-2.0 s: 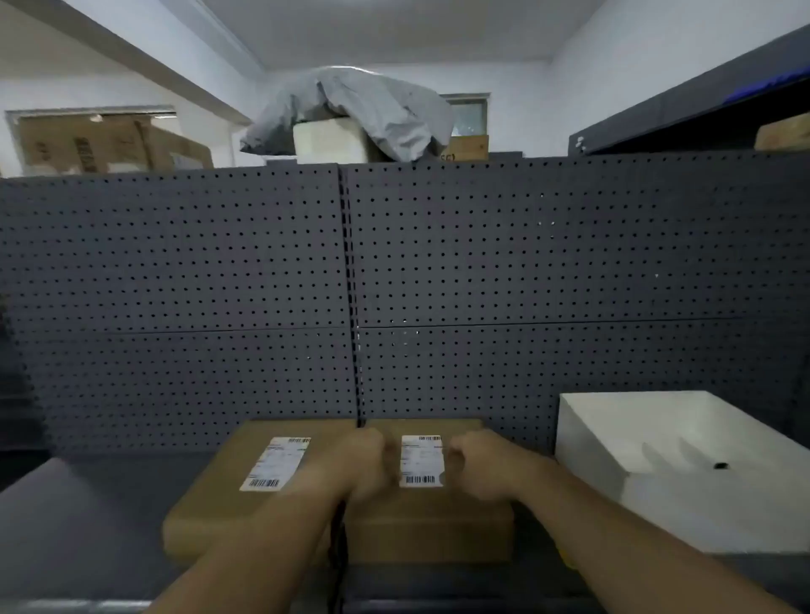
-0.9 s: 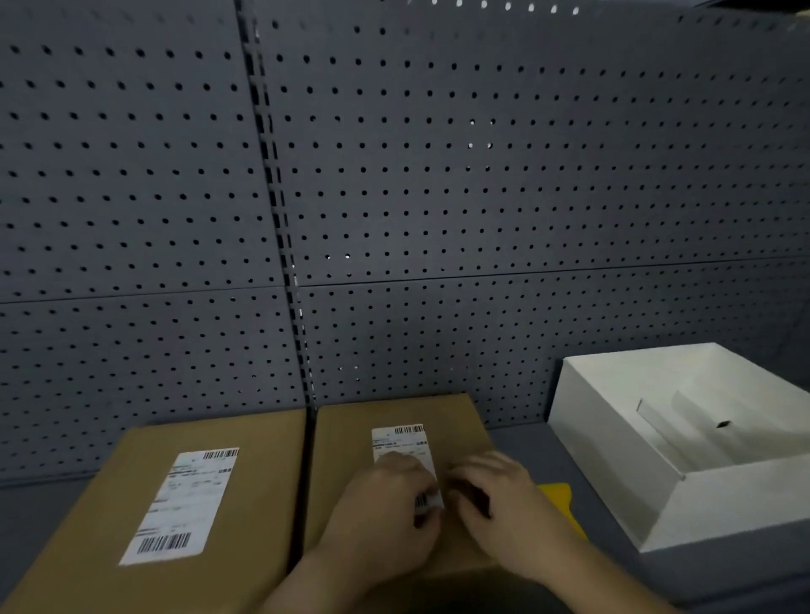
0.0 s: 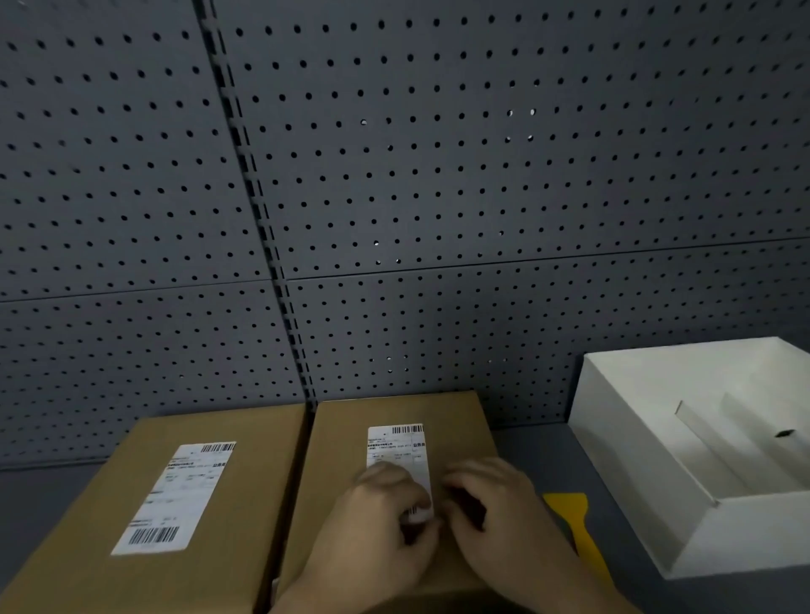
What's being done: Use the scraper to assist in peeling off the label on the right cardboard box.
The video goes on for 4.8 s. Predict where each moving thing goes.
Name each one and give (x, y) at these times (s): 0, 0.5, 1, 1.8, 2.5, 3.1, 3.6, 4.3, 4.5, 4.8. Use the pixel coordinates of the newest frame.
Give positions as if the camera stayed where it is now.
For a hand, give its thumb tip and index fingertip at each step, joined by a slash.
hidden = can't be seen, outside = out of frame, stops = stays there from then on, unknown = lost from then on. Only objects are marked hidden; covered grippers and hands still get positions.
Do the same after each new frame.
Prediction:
yellow plastic scraper: (582, 537) (582, 537) (582, 537) (582, 537) (582, 523) (584, 545) (567, 524) (484, 518) (470, 514) (470, 520)
left hand: (441, 521)/(434, 516) (436, 518)/(434, 518) (432, 517)/(432, 518) (434, 514)/(433, 514) (430, 509)/(426, 516) (432, 512)/(427, 519) (429, 507)/(423, 517) (426, 495)/(424, 503) (424, 494)/(424, 501) (423, 488)/(423, 495)
right hand: (443, 502)/(433, 475) (441, 499)/(433, 471) (444, 498)/(436, 469) (444, 498)/(438, 471) (569, 519)/(574, 515) (559, 539)/(590, 564) (561, 537)/(562, 536) (471, 504)/(463, 497) (458, 503)/(450, 497) (462, 512)/(452, 503)

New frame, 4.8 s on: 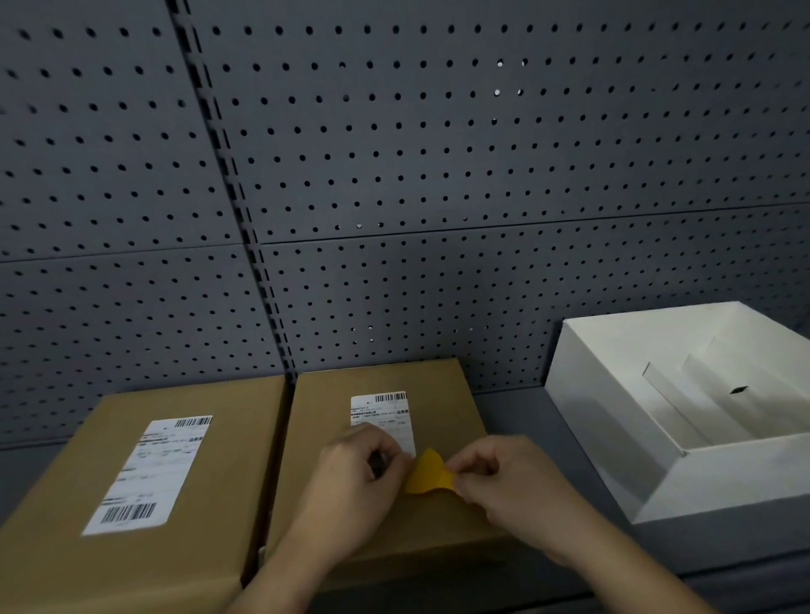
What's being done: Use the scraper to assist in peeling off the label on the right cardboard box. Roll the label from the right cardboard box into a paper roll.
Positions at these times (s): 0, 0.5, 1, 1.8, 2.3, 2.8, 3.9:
yellow plastic scraper: (457, 480) (447, 481) (439, 479) (532, 465) (524, 476) (509, 457) hidden
left hand: (408, 453)/(409, 459) (402, 446)/(403, 453) (397, 441)/(396, 449) (394, 438)/(393, 451) (399, 442)/(398, 449) (402, 445)/(397, 449) (387, 489)/(373, 460)
right hand: (447, 473)/(438, 466) (440, 475)/(431, 472) (432, 472)/(423, 468) (527, 466)/(526, 468) (523, 460)/(521, 447) (394, 454)/(400, 457) (385, 451)/(398, 451)

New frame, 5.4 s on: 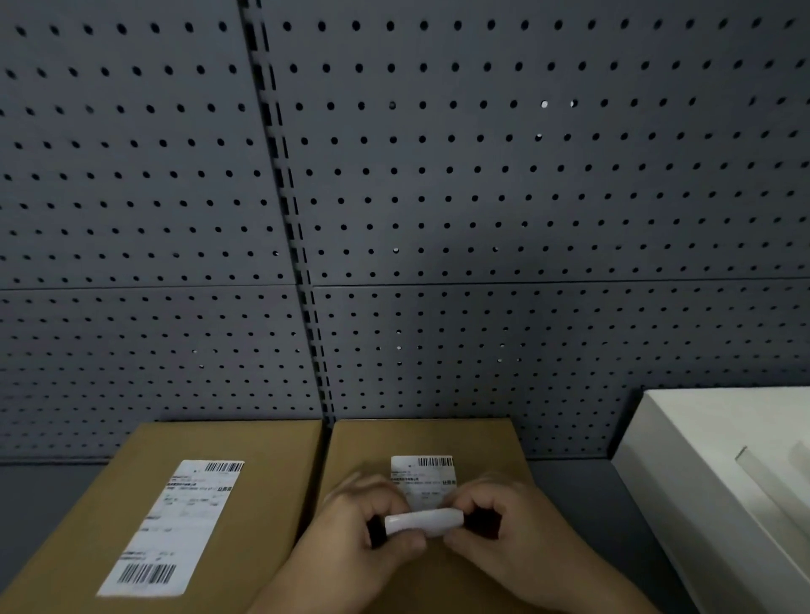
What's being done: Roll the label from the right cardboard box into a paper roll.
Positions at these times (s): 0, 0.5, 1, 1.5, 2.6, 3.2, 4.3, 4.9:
white barcode shipping label: (424, 496) (425, 496) (425, 498) (423, 494) (421, 488) (419, 481) (420, 468) (423, 464)
left hand: (429, 547)/(412, 524) (424, 530)/(407, 519) (416, 528)/(402, 522) (411, 520)/(412, 510) (403, 509)/(418, 504) (409, 515)/(425, 496) (408, 487)/(415, 468) (403, 477)/(392, 490)
right hand: (439, 539)/(446, 534) (438, 538)/(438, 524) (443, 544)/(437, 526) (437, 528)/(428, 510) (441, 511)/(437, 513) (436, 498)/(428, 497) (439, 495)/(446, 503) (438, 494)/(436, 491)

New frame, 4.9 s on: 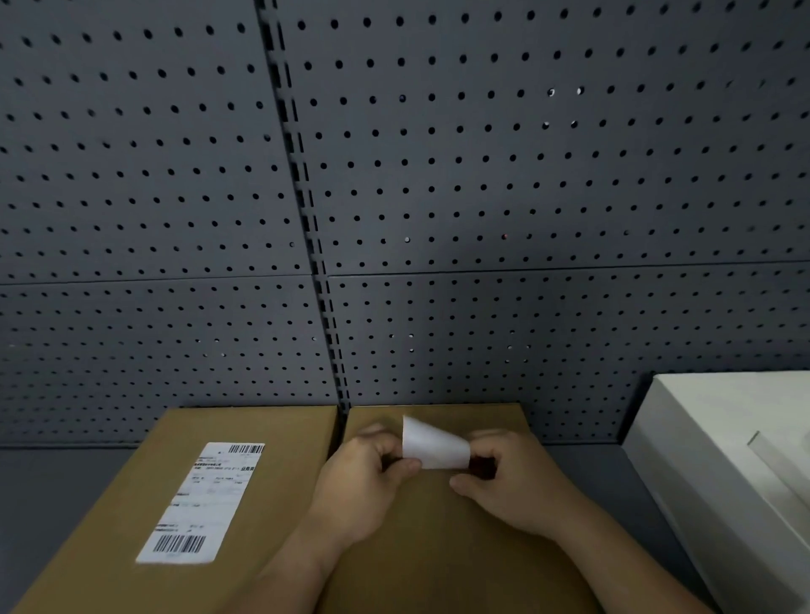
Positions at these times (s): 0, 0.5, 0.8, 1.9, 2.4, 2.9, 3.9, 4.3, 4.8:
white barcode shipping label: (435, 446) (435, 444) (433, 441) (431, 438) (432, 434) (432, 437) (430, 426) stops
left hand: (416, 458)/(406, 470) (414, 455)/(411, 464) (419, 461)/(416, 459) (427, 458)/(431, 436) (421, 446)/(416, 456) (410, 436)/(398, 459) (405, 430)/(398, 451) (406, 429)/(395, 451) (401, 423)/(407, 420)
right hand: (451, 474)/(448, 471) (451, 468)/(451, 467) (449, 456)/(461, 471) (445, 465)/(456, 462) (444, 445)/(456, 456) (450, 445)/(460, 461) (458, 433)/(454, 440) (458, 432)/(455, 441) (456, 438)/(451, 434)

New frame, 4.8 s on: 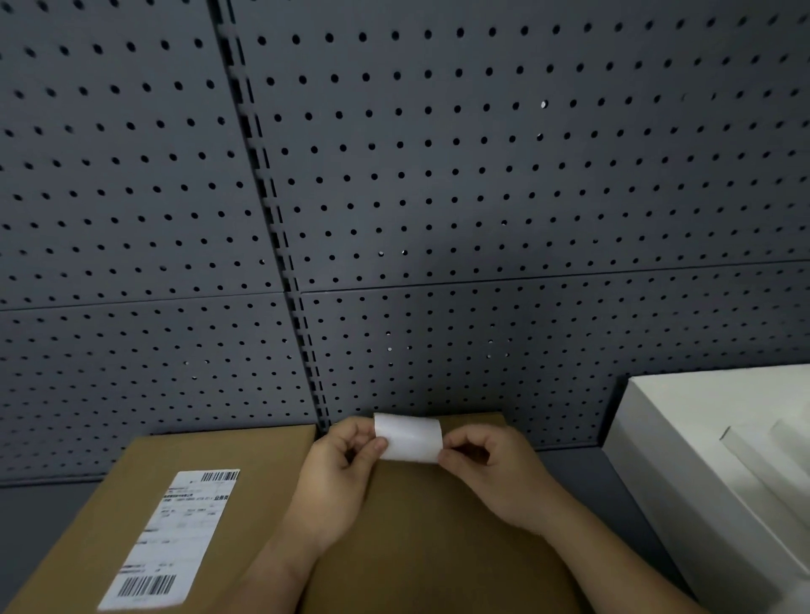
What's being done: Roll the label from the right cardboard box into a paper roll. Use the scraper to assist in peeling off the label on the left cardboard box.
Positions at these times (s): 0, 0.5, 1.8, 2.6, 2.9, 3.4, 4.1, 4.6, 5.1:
yellow plastic scraper: hidden (593, 569) (597, 565) (621, 558) (626, 528) (280, 561) (247, 567) stops
white barcode shipping label: (408, 438) (419, 458) (566, 456) (566, 472) (556, 472) stops
left hand: (382, 440)/(388, 437) (393, 426)/(422, 422) (597, 499)/(583, 381) (601, 476)/(557, 377) (539, 468)/(518, 401) (181, 565)/(203, 516) (161, 613)/(172, 581) (170, 594)/(182, 567) (173, 582)/(177, 572)
right hand: (437, 453)/(432, 448) (448, 492)/(438, 386) (581, 566)/(578, 535) (607, 568)/(611, 553) (604, 539)/(621, 543) (265, 571)/(274, 563) (231, 575)/(237, 571) (230, 571)/(236, 566) (232, 569)/(240, 560)

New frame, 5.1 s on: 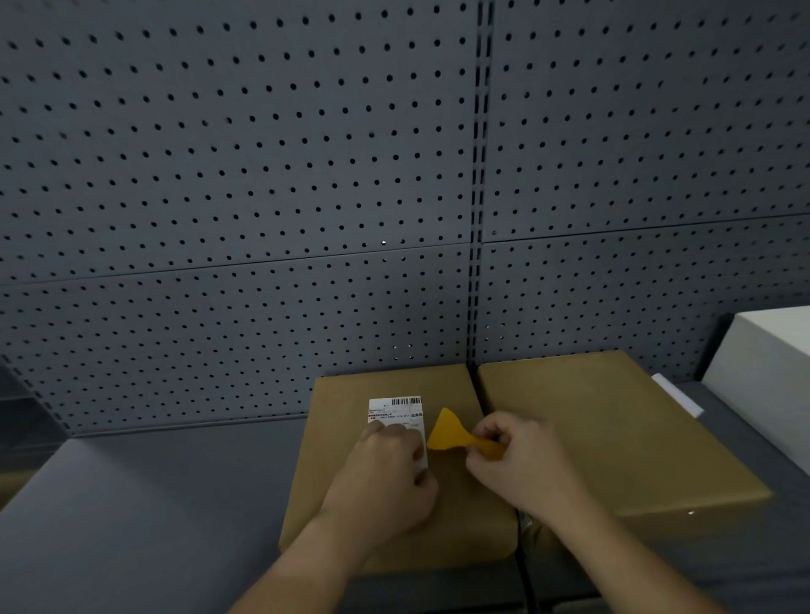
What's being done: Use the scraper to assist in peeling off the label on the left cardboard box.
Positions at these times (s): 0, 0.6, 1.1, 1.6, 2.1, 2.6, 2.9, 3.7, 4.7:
yellow plastic scraper: (485, 446) (485, 448) (473, 483) (461, 483) (451, 476) (447, 475) (444, 474) (567, 442) (563, 455)
left hand: (430, 457)/(424, 453) (420, 461)/(426, 455) (420, 454)/(414, 468) (413, 447)/(409, 464) (410, 442)/(409, 458) (407, 438)/(408, 455) (405, 438)/(407, 455) (406, 440)/(406, 453) (415, 457)/(405, 452)
right hand: (465, 451)/(469, 444) (470, 457)/(471, 455) (455, 486)/(452, 479) (447, 493)/(449, 486) (437, 493)/(443, 489) (435, 488)/(445, 488) (429, 488)/(440, 488) (548, 455)/(557, 454) (411, 467)/(406, 465)

